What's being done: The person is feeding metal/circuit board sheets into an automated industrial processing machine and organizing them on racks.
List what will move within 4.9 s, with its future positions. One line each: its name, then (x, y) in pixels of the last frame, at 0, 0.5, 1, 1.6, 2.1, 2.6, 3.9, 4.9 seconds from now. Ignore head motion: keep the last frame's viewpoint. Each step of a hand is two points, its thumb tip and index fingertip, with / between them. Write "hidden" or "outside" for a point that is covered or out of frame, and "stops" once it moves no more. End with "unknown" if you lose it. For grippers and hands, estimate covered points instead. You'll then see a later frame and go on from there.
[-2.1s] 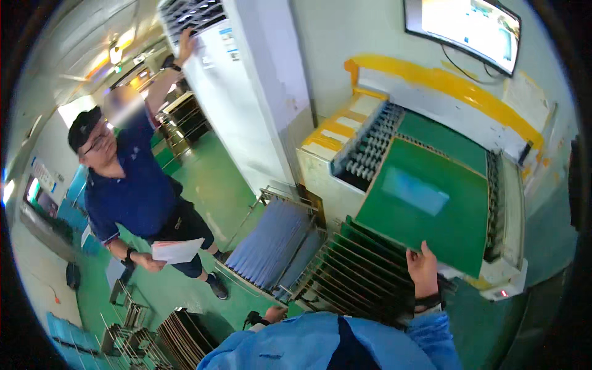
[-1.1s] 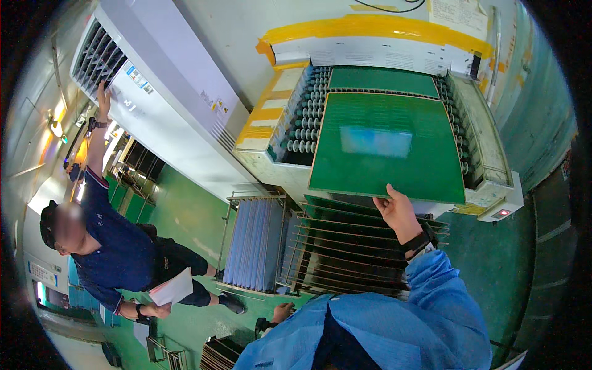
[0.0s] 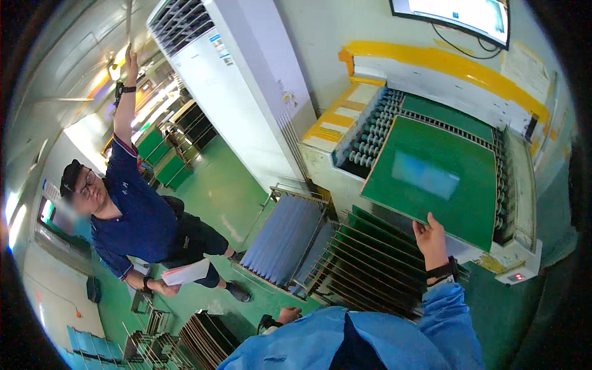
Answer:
green circuit board: (435, 178) (432, 183) (421, 186) stops
left hand: (300, 308)/(299, 311) (301, 312)/(300, 315) (297, 316)/(297, 318) (290, 307)/(288, 306) (336, 245)/(325, 230) (350, 244)/(337, 226) stops
right hand: (431, 213)/(428, 213) (427, 216)/(420, 218) (418, 232)/(422, 229) (412, 237)/(420, 238) (413, 238)/(424, 238) (414, 239)/(424, 232) (415, 238)/(425, 234) (416, 240)/(427, 236)

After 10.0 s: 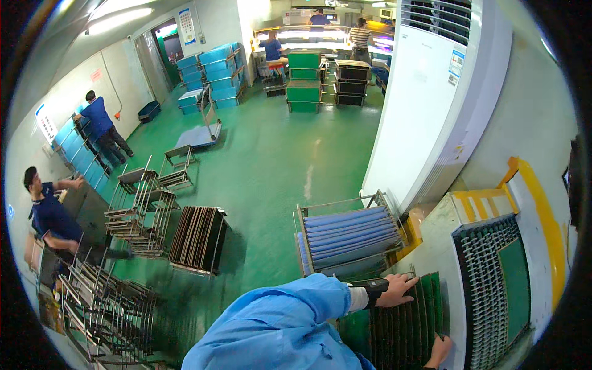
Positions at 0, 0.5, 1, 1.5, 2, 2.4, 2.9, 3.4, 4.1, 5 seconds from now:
green circuit board: (438, 306) (438, 306) (438, 310) (461, 326) (527, 301) (482, 313) (483, 307) (487, 312) (487, 310) (494, 311)
right hand: (437, 336)/(440, 339) (436, 340)/(441, 340) (433, 337)/(435, 342) (479, 344)/(482, 347) outside/(498, 368) (457, 346)/(455, 347) (455, 334)/(454, 331) (462, 331)/(458, 330) (461, 328)/(457, 328) (444, 350)/(442, 350)

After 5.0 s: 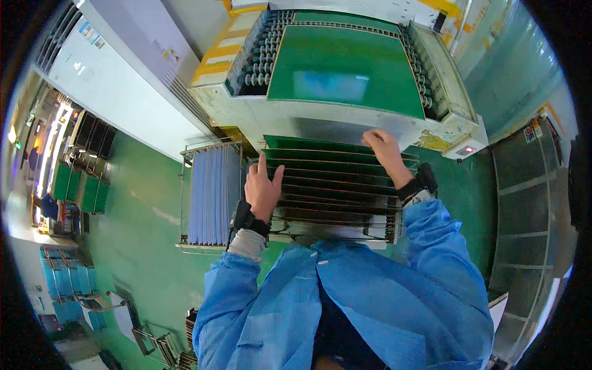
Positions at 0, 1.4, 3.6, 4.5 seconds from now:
right hand: (366, 134)/(365, 135) (370, 163)/(378, 147) (447, 167)/(448, 160) (450, 166)/(447, 164)

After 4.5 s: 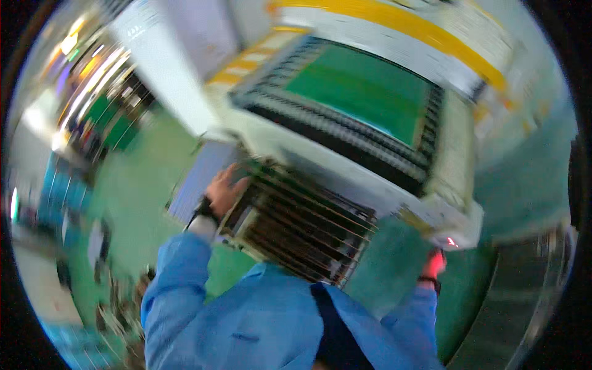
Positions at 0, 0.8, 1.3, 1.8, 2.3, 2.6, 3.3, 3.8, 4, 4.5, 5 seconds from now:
right hand: (439, 250)/(438, 247) (436, 247)/(437, 248) (437, 246)/(438, 247) (436, 246)/(437, 247) (437, 246)/(438, 247) (438, 246)/(438, 247) (438, 246)/(438, 247) (437, 246)/(438, 247) (438, 247)/(438, 247) (405, 248)/(403, 249) (402, 236)/(399, 237)

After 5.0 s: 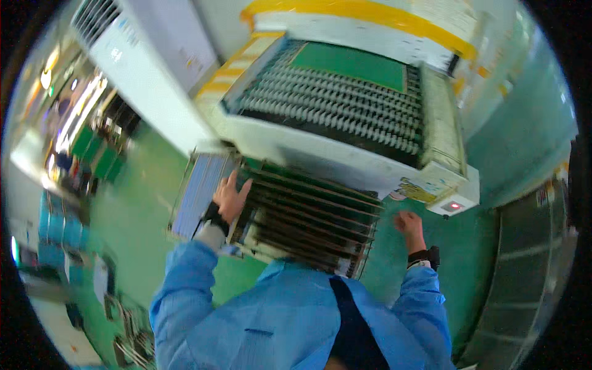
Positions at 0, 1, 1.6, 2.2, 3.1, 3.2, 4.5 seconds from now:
green circuit board: (314, 185) (314, 185) (314, 185) (299, 164) (341, 91) (341, 92) (317, 97)
left hand: (249, 184)/(235, 172) (257, 189)/(239, 172) (252, 195)/(243, 172) (250, 198)/(241, 175) unknown
right hand: (402, 212)/(399, 214) (305, 178)/(315, 176) (311, 181)/(323, 175) (315, 164)/(329, 158) (379, 138)/(382, 139) (377, 142)/(379, 142) (324, 134)/(329, 139)

